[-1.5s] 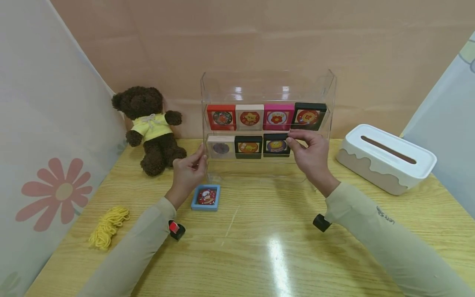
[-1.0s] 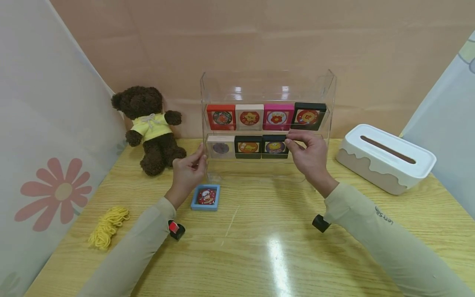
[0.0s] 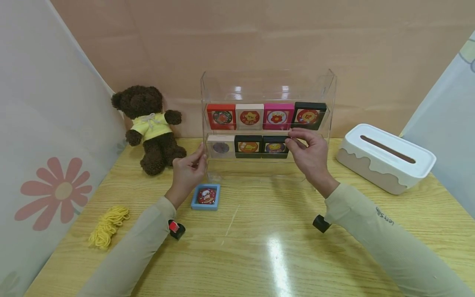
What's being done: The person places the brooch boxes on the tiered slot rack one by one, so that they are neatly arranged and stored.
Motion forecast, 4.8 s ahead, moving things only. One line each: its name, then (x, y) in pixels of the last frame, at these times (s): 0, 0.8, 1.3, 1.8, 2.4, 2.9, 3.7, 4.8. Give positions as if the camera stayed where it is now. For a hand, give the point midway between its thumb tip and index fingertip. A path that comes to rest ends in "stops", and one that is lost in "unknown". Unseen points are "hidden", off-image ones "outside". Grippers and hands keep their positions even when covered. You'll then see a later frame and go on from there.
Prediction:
right hand: (292, 137) (284, 138) (241, 175) (224, 193) (217, 196) (218, 196) (218, 196) (226, 194)

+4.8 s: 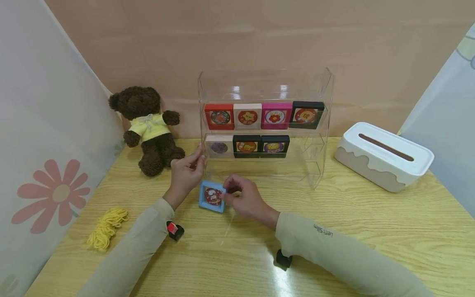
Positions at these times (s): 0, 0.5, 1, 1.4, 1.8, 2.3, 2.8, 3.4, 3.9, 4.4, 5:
light blue brooch box with red badge: (213, 196) (229, 193) (244, 191) (259, 185) (276, 178) (297, 163) (312, 144) (314, 132) (311, 128) (306, 133) (304, 139)
right hand: (225, 194) (243, 187) (260, 186) (278, 181) (296, 173) (321, 155) (338, 136) (339, 123) (335, 121) (329, 126) (322, 131)

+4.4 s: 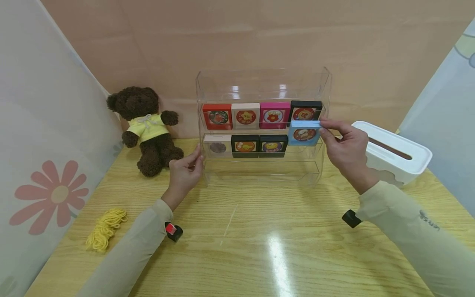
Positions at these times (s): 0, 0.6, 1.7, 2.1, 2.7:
light blue brooch box with red badge: (304, 133) (302, 139) (301, 143) stops
right hand: (327, 125) (321, 130) (319, 136) stops

